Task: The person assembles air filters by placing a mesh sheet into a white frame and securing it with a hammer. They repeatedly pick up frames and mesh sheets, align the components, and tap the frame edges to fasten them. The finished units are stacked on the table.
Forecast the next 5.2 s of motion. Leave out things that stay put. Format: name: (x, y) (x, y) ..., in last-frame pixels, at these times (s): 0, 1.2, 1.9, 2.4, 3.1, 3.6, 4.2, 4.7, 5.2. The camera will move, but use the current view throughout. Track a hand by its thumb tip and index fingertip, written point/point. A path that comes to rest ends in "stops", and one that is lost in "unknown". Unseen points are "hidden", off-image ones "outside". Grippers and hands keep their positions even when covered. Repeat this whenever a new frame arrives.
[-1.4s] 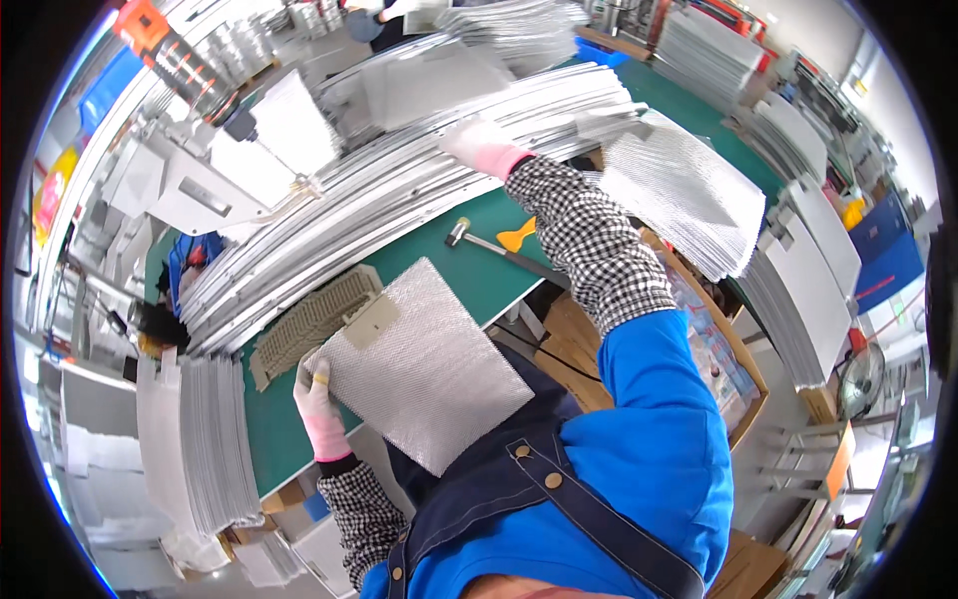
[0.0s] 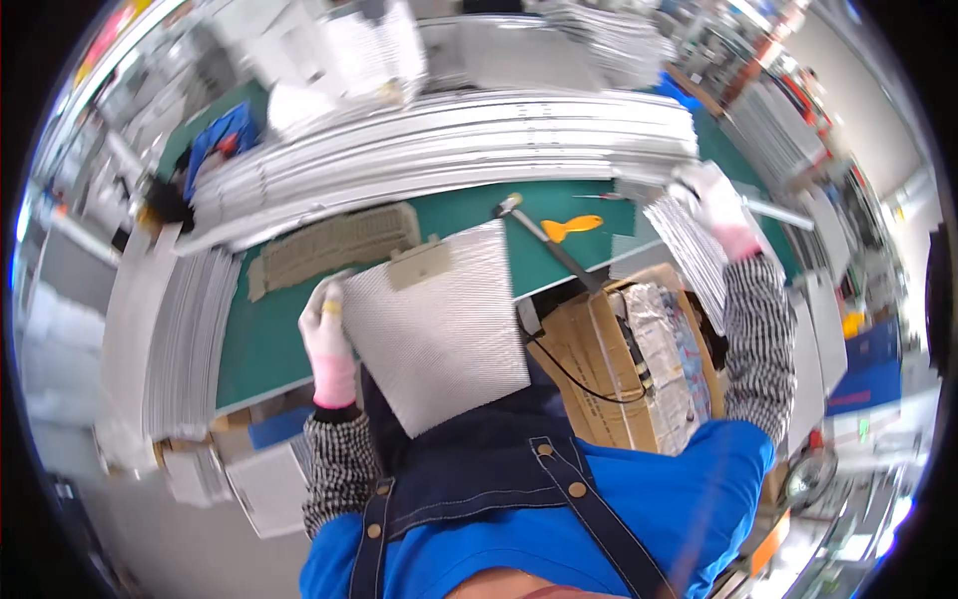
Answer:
silver mesh sheet with beige tab: (439, 326) (418, 342) (419, 348) (374, 348) (401, 273) (400, 279) (444, 235) (483, 218) (516, 177)
white metal frame strip: (659, 183) (384, 288) (394, 289) (364, 241) (371, 161) (363, 152) (448, 103) (545, 72) (637, 44)
left hand: (335, 285)/(350, 276) (331, 336)/(315, 305) (337, 351)/(321, 332) (281, 358)/(278, 363) (255, 265)/(260, 254) (260, 267)/(267, 255) (340, 332)/(346, 317) (377, 350)/(369, 337) (368, 330)/(353, 300)
right hand: (670, 187)/(675, 173) (486, 251)/(481, 239) (473, 263)/(467, 247) (443, 337)/(440, 321) (485, 289)/(480, 285) (479, 297)/(473, 297) (528, 273)/(518, 266) (590, 270)/(572, 251) (618, 259)/(604, 243)

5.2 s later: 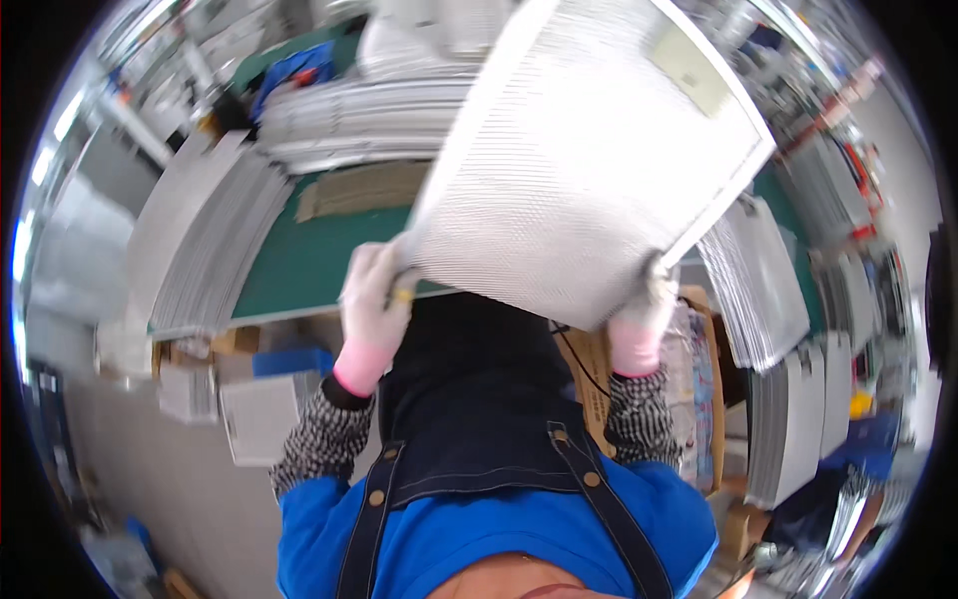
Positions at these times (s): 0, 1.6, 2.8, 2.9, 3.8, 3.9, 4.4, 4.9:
silver mesh sheet with beige tab: (584, 157) (412, 353) (444, 346) (416, 339) (478, 296) (471, 309) (443, 302) (483, 294)
white metal frame strip: (718, 60) (318, 413) (354, 418) (345, 413) (574, 340) (570, 348) (531, 356) (490, 372)
left hand: (408, 274)/(399, 240) (384, 301)/(388, 289) (458, 279)/(453, 261) (397, 271)/(393, 259) (336, 245)/(325, 225) (338, 205)/(313, 169) (411, 214)/(405, 186) (423, 237)/(417, 220)
right hand: (664, 260)/(652, 243) (422, 280)/(427, 274) (524, 275)/(524, 253) (535, 335)/(534, 316) (518, 193)/(514, 177) (478, 198)/(475, 185) (438, 215)/(442, 209) (552, 225)/(544, 209)

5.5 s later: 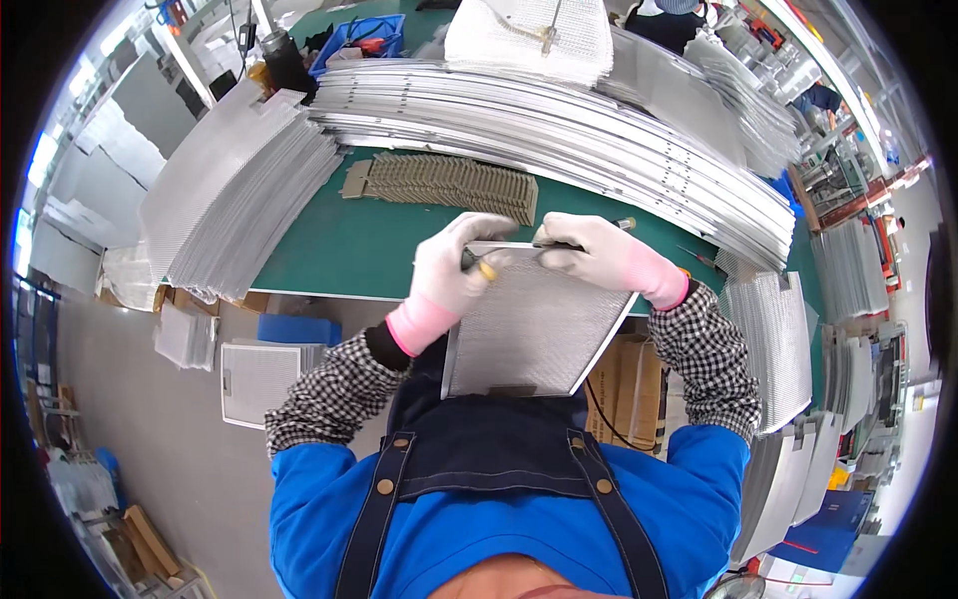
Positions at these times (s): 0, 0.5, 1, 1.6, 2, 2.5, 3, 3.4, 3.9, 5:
silver mesh sheet with beige tab: (531, 322) (539, 336) (515, 322) (517, 343) (499, 229) (402, 194) (389, 196) (376, 194) (373, 201) (409, 190)
white metal frame strip: (512, 394) (508, 393) (514, 396) (575, 389) (333, 161) (301, 193) (285, 195) (279, 198) (275, 202) (311, 175)
hammer with black handle: (629, 228) (629, 228) (629, 228) (629, 228) (642, 278) (600, 227) (632, 171) (627, 201) (561, 228) (641, 264)
orange electric screwdriver with gray feeder: (579, 18) (579, 18) (579, 18) (579, 18) (579, 18) (579, 18) (579, 18) (579, 18) (579, 18) (587, 67)
left hand: (519, 260)/(501, 217) (492, 308)/(503, 278) (437, 255)/(438, 226) (417, 233)/(442, 237) (563, 162)/(549, 142) (548, 190)/(529, 141) (540, 185)/(524, 170) (547, 178)/(525, 146) (530, 177)/(507, 159) (573, 200)/(570, 168)
right hand: (544, 264)/(538, 251) (575, 300)/(535, 279) (489, 255)/(482, 218) (487, 299)/(484, 243) (621, 206)/(621, 192) (607, 200)/(591, 210) (591, 181)/(578, 152) (603, 195)/(603, 187) (579, 197)/(563, 217) unknown

